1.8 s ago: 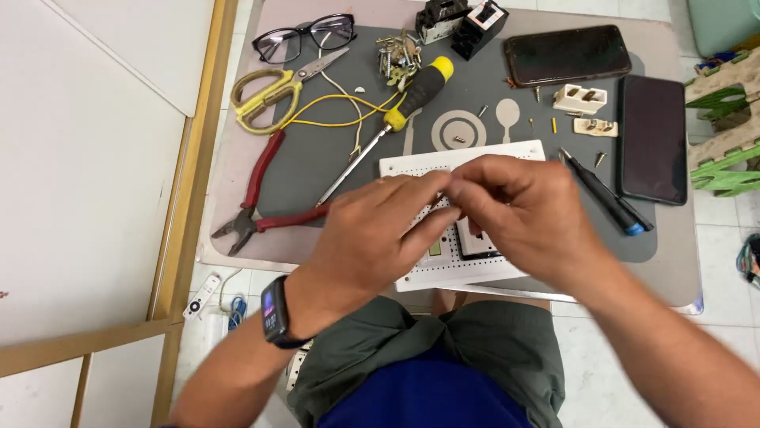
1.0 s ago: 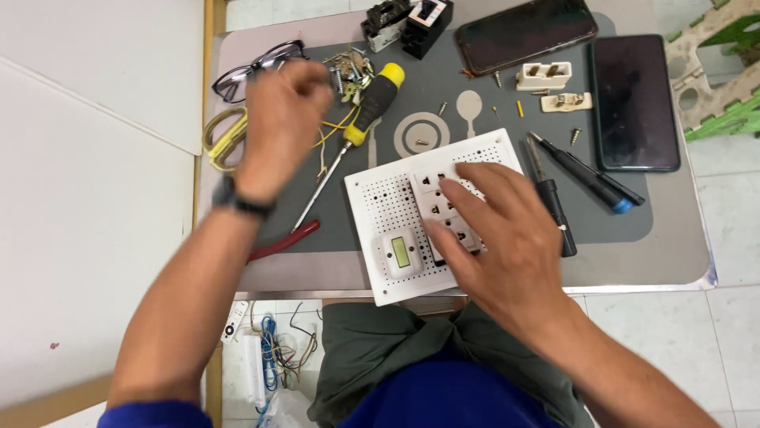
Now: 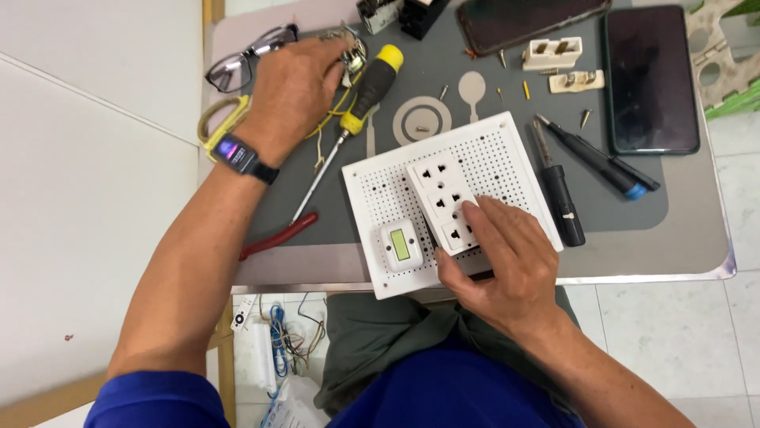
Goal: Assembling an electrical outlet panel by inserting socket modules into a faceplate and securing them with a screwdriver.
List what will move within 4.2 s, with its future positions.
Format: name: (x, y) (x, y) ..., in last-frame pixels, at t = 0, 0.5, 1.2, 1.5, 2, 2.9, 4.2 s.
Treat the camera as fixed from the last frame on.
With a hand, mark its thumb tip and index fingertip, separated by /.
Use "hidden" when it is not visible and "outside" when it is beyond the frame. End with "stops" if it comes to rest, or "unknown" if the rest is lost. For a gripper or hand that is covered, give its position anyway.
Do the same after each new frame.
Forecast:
white three-outlet socket cover: (446, 202) (579, 166) (519, 235) (495, 207) (466, 119) (438, 199) (438, 201)
left hand: (341, 65)/(352, 42) (345, 132)/(353, 123) (459, 257)/(498, 172) (483, 240)/(471, 168) (476, 220)/(433, 135) (453, 263)/(435, 145) (455, 263)/(447, 147)
right hand: (440, 244)/(466, 210) (567, 226)/(626, 185) (548, 290)/(627, 193) (564, 247)/(648, 152) (518, 115)/(504, 74) (586, 181)/(572, 171) (491, 247)/(506, 215)

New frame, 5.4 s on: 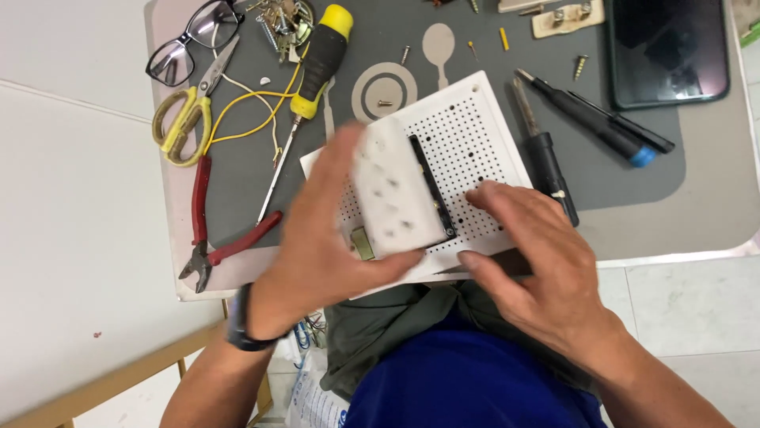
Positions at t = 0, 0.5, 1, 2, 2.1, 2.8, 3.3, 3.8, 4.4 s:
white three-outlet socket cover: (392, 190) (329, 194) (349, 199) (410, 194) (411, 197) (415, 193) stops
white perforated mounting panel: (420, 184) (412, 187) (413, 187) (421, 185) (423, 181) (437, 183) (443, 189) (438, 186) (427, 181)
left hand: (422, 251)/(367, 130) (376, 259)/(269, 145) (391, 266)/(297, 160) (436, 256)/(379, 146) (433, 259)/(393, 149) (422, 273)/(412, 143) (418, 280)/(425, 152) (437, 257)/(400, 135) (447, 262)/(400, 129)
right hand: (462, 251)/(485, 189) (412, 161)/(403, 124) (389, 172)/(371, 143) (485, 224)/(482, 208) (488, 222)/(482, 210) (489, 226)/(489, 216) (497, 232)/(494, 222) (488, 232)/(488, 222) (474, 219)/(477, 208)

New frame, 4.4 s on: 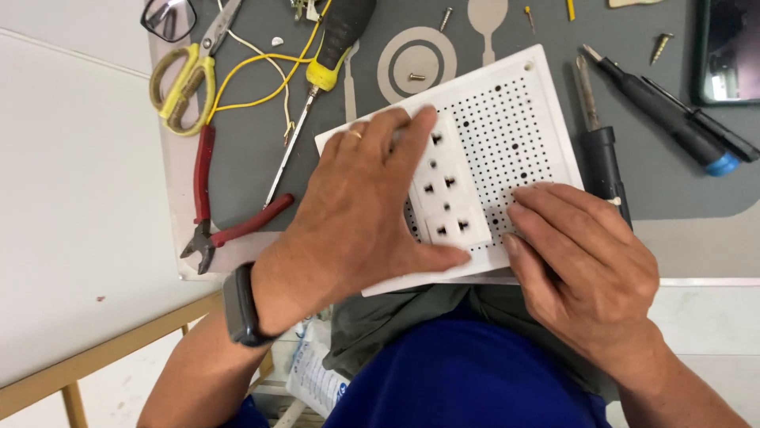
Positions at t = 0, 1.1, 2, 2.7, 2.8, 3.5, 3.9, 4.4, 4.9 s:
white three-outlet socket cover: (443, 184) (468, 187) (586, 196) (567, 196) (568, 194) (578, 191) (595, 189) (586, 195) (523, 189)
white perforated mounting panel: (451, 170) (448, 190) stops
left hand: (466, 263)/(426, 109) (400, 304)/(344, 205) (375, 268)/(350, 200) (389, 161)/(427, 148) (406, 168)/(424, 157) (412, 145)/(443, 131) (456, 128)/(417, 164) (423, 93)/(394, 144) (410, 94)/(387, 144)
right hand: (507, 223)/(512, 210) (465, 225)/(501, 183) (589, 254)/(623, 161) (571, 255)/(623, 174) (570, 257)/(623, 176) (561, 264)/(633, 179) (641, 245)/(583, 183) (643, 239)/(565, 181) (534, 243)/(556, 194)

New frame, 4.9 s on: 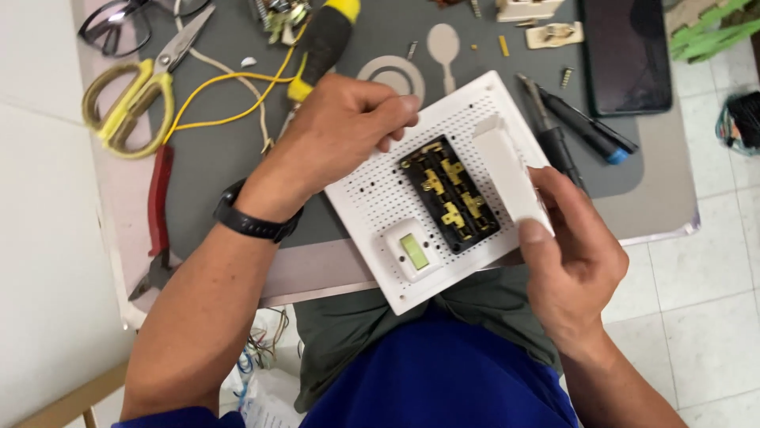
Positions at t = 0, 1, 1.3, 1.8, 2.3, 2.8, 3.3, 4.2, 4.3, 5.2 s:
white three-outlet socket cover: (513, 176) (453, 188) (447, 190) (452, 192) (473, 174) (554, 155) (510, 175) (455, 192) (456, 192) (465, 204)
white perforated mounting panel: (439, 190) (439, 190) (439, 190) (439, 190) (439, 190) (439, 190) (439, 190) (439, 190) (448, 189) (461, 187)
left hand: (415, 100)/(395, 146) (425, 160)/(436, 133) (418, 159)/(440, 131) (424, 160)/(442, 127) (430, 113)/(367, 146) (426, 110)/(422, 146) (418, 112)/(435, 127) (435, 173)/(454, 126) (439, 173)/(453, 129) (456, 272)/(478, 145)
right hand: (531, 218)/(539, 177) (433, 233)/(475, 194) (437, 247)/(464, 200) (450, 248)/(491, 196) (528, 221)/(541, 181) (621, 216)/(593, 172) (553, 233)/(560, 185) (446, 244)/(506, 202) (447, 247)/(506, 203) (497, 307)/(502, 271)

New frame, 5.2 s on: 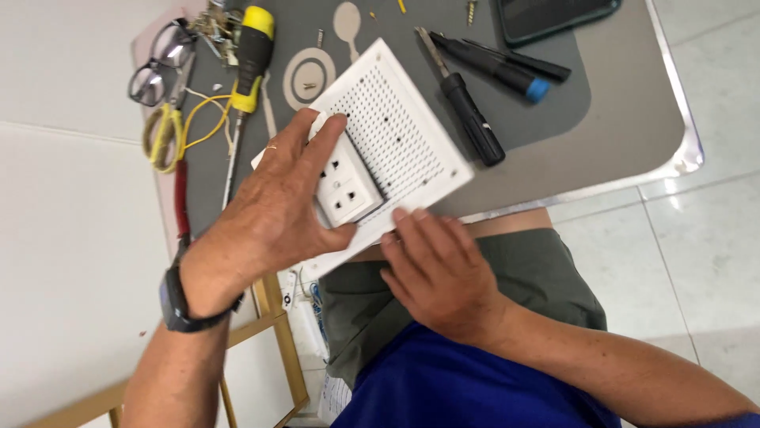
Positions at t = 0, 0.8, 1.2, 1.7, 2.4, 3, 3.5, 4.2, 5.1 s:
white three-outlet socket cover: (342, 176) (328, 167) (329, 162) (323, 169) (312, 175) (304, 176) (291, 176) (306, 175) (309, 178)
white perforated mounting panel: (362, 160) (352, 162) (354, 156) (347, 162) (336, 169) (329, 172) stops
small silver screw: (319, 38) (319, 38) (319, 38) (319, 38) (319, 38) (324, 46) (297, 49) (308, 93) (299, 163)
left hand: (351, 241)/(338, 118) (337, 250)/(322, 115) (342, 232)/(321, 124) (352, 246)/(299, 122) (341, 237)/(285, 135) (326, 236)/(277, 139) (317, 238)/(261, 138) (328, 238)/(276, 137) (331, 236)/(278, 141)
right hand: (380, 273)/(387, 238) (381, 284)/(378, 255) (436, 300)/(436, 291) (592, 2)/outside (316, 28)/(318, 31) (318, 37)/(320, 50) (285, 49)/(290, 57) (298, 98)/(287, 85) (289, 149)/(302, 167)

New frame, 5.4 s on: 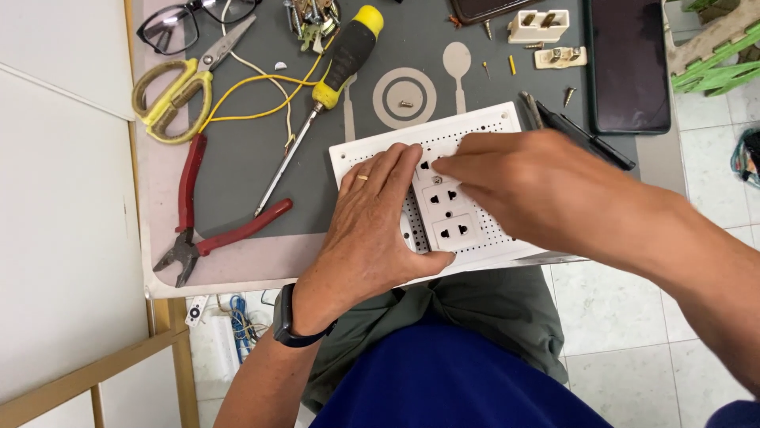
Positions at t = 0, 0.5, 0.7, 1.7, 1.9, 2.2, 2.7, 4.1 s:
black-handled screwdriver: (532, 112) (532, 112) (532, 112) (527, 172) (525, 169) (462, 190) (453, 185) (462, 162)
left hand: (447, 259)/(420, 151) (447, 257)/(419, 148) (446, 256)/(442, 174) (453, 258)/(438, 160) (453, 258)/(438, 160) (449, 260)/(440, 166) (451, 262)/(425, 161) (451, 262)/(427, 156)
right hand: (459, 183)/(432, 175) (563, 190)/(561, 162) (584, 203)/(616, 168) (552, 171)/(543, 143) (544, 163)/(543, 135) (478, 198)/(474, 179) (483, 177)/(488, 203) (458, 171)/(422, 117)

